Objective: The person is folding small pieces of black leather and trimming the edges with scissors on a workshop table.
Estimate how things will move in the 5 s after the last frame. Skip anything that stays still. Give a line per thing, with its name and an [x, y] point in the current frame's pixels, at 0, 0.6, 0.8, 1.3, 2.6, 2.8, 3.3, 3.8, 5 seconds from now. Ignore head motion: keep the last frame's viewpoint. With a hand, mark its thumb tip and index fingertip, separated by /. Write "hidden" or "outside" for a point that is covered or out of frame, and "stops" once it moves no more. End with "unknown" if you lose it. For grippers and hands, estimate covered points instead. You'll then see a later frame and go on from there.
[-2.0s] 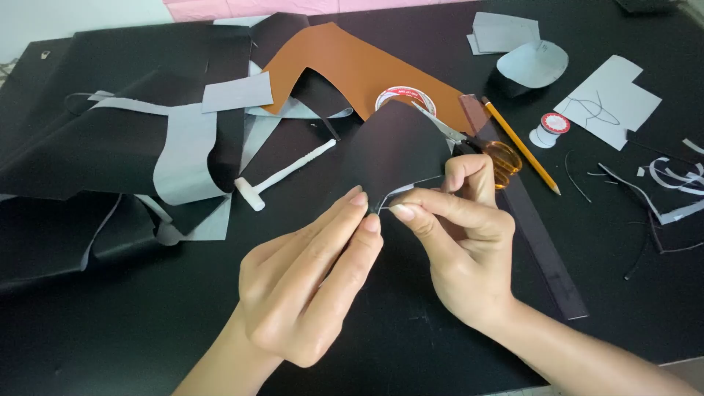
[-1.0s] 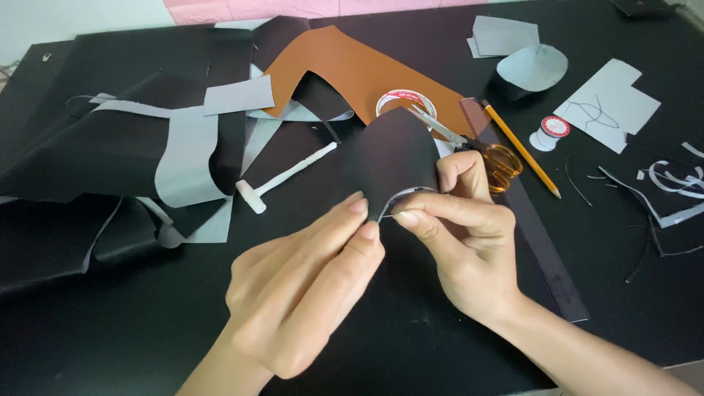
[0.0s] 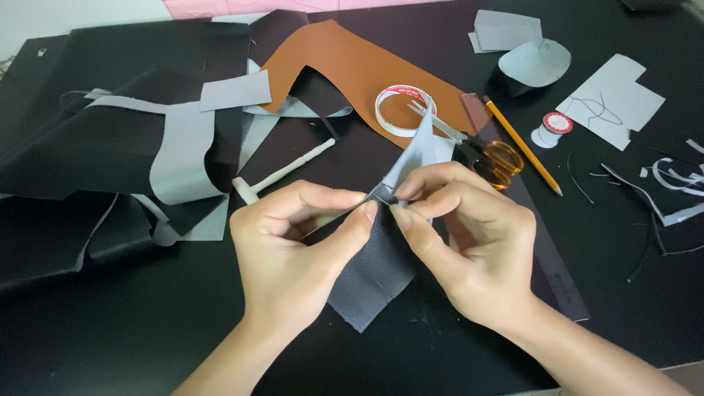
black leather piece with grey backing: [380, 231] [384, 171] [380, 178] [382, 181] [407, 269] [404, 275] [399, 262] [363, 265] [266, 160]
left hand: [373, 207]/[364, 200] [376, 219]/[364, 223] [373, 219]/[366, 224] [380, 227]/[373, 225] [383, 218]/[388, 204] [384, 218]/[391, 213] [385, 206]/[384, 209] [366, 187]/[370, 182] [233, 124]/[237, 132]
right hand: [401, 215]/[403, 224] [396, 202]/[384, 204] [396, 206]/[385, 207] [395, 211]/[389, 213] [395, 175]/[382, 194] [399, 172]/[383, 189] [408, 149]/[388, 161] [371, 194]/[359, 162] [570, 78]/[556, 95]

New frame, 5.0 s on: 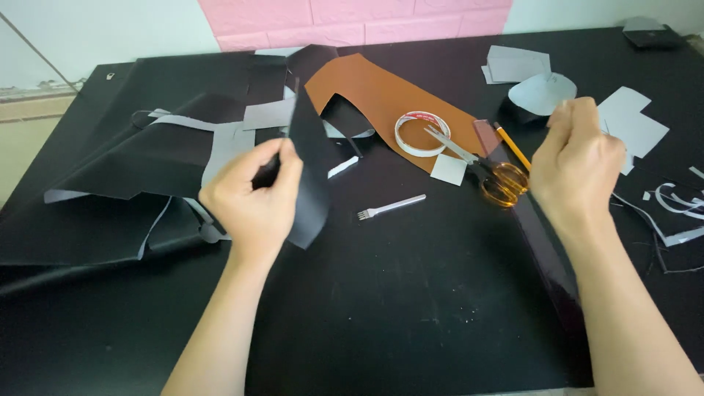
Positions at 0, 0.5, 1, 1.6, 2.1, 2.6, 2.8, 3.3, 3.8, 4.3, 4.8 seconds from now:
black leather piece with grey backing: [307, 171] [215, 138] [228, 149] [289, 124] [383, 242] [391, 252] [396, 248] stops
sewing needle with black thread: hidden hidden hidden hidden [402, 198] [404, 222] [400, 221] [416, 210] stops
left hand: [283, 141]/[286, 148] [173, 119]/[190, 131] [185, 130]/[189, 121] [258, 128]/[263, 124] [388, 203]/[394, 187] [403, 217]/[400, 198] [399, 214]/[398, 198] [398, 212]/[393, 204] [401, 218]/[396, 210] stops
right hand: [569, 109]/[557, 124] [666, 99]/[645, 121] [668, 98]/[648, 120] [571, 147]/[560, 111] [415, 205]/[419, 221] [403, 227]/[406, 234] [407, 230]/[407, 231] [430, 213]/[441, 225] [432, 211]/[436, 220] stops

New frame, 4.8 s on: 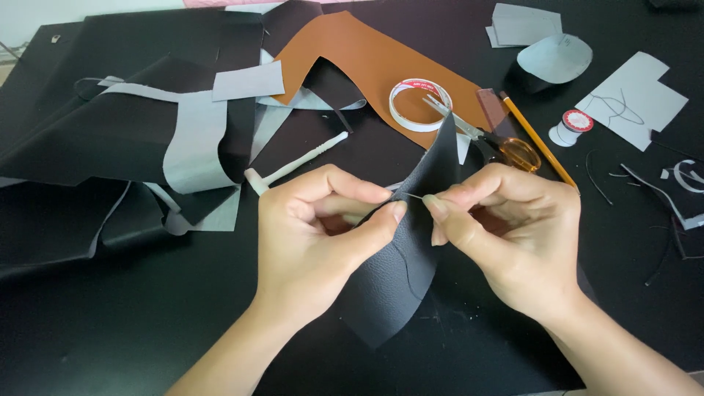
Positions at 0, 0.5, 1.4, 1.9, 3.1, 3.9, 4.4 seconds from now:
black leather piece with grey backing: [396, 247] [396, 251] [379, 151] [395, 148] [413, 250] [432, 260] [394, 216]
sewing needle with black thread: [416, 197] [418, 198] [393, 193] [397, 201] hidden hidden hidden
left hand: [400, 210]/[390, 202] [399, 211]/[389, 204] [385, 203]/[382, 208] [391, 214]/[390, 218] [391, 211]/[401, 171] [402, 203]/[398, 195] [368, 174]/[368, 165]
right hand: [431, 203]/[436, 210] [433, 204]/[437, 211] [406, 197]/[394, 198] [405, 199]/[398, 206] [409, 197]/[402, 211] [413, 148]/[384, 154] [474, 116]/[469, 91]

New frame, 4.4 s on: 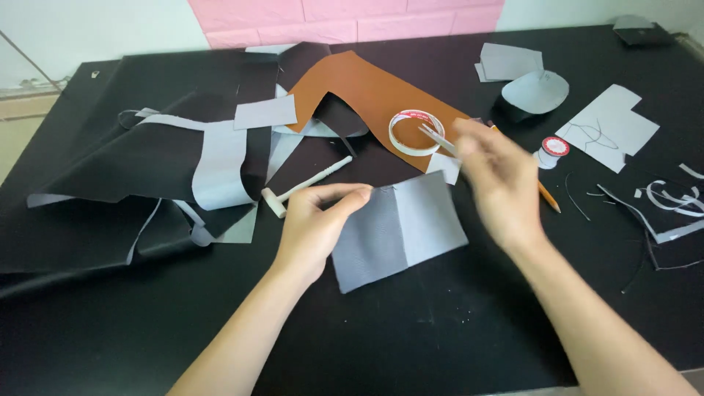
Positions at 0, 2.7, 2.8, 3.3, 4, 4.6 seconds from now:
black leather piece with grey backing: [396, 231] [401, 258] [401, 258] [401, 258] [259, 122] [179, 134]
right hand: [462, 146]/[457, 125] [422, 171]/[404, 184] [421, 169]/[411, 188] [444, 161]/[426, 176] [506, 130]/[507, 143] [554, 118]/[554, 130]

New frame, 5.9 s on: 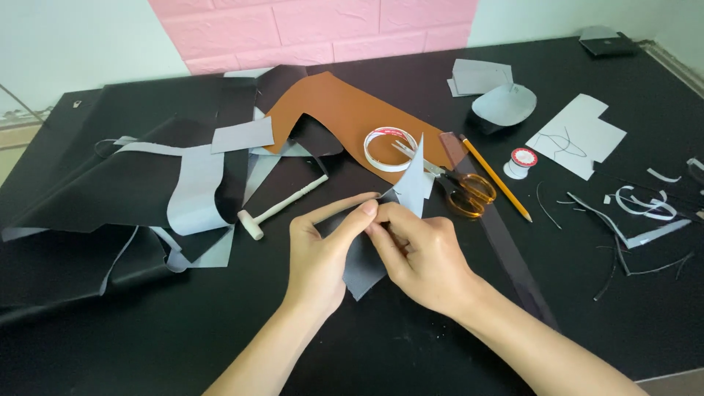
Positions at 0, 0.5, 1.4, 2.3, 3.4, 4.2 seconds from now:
black leather piece with grey backing: [372, 242] [374, 219] [370, 238] stops
left hand: [379, 205]/[378, 192] [372, 202]/[363, 190] [364, 207]/[361, 194] stops
right hand: [372, 225]/[368, 230] [376, 243]/[386, 225] [391, 217]/[384, 219] stops

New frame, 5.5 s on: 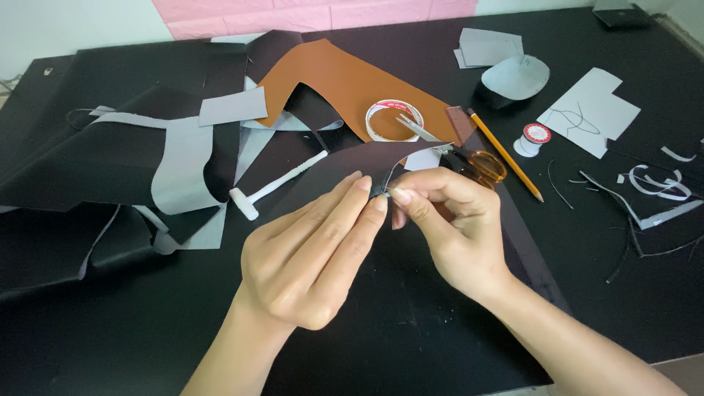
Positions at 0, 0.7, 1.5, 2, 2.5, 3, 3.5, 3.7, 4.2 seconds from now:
black leather piece with grey backing: [357, 167] [358, 168] [393, 242] [413, 249] [405, 249] [380, 271] [395, 256] [353, 221] [297, 194]
left hand: [377, 204]/[381, 203] [383, 206]/[383, 205] [378, 206]/[382, 146] [389, 212]/[393, 201] [381, 199]/[378, 192] [379, 201]/[387, 189] [380, 207]/[379, 198] [342, 180]/[342, 172] [273, 156]/[277, 146]
right hand: [399, 194]/[390, 197] [396, 197]/[388, 196] [406, 203]/[396, 208] [399, 193]/[388, 195] [418, 166]/[398, 154] [381, 194]/[365, 166] [512, 130]/[468, 147] [524, 101]/[488, 131] [496, 111]/[491, 144]

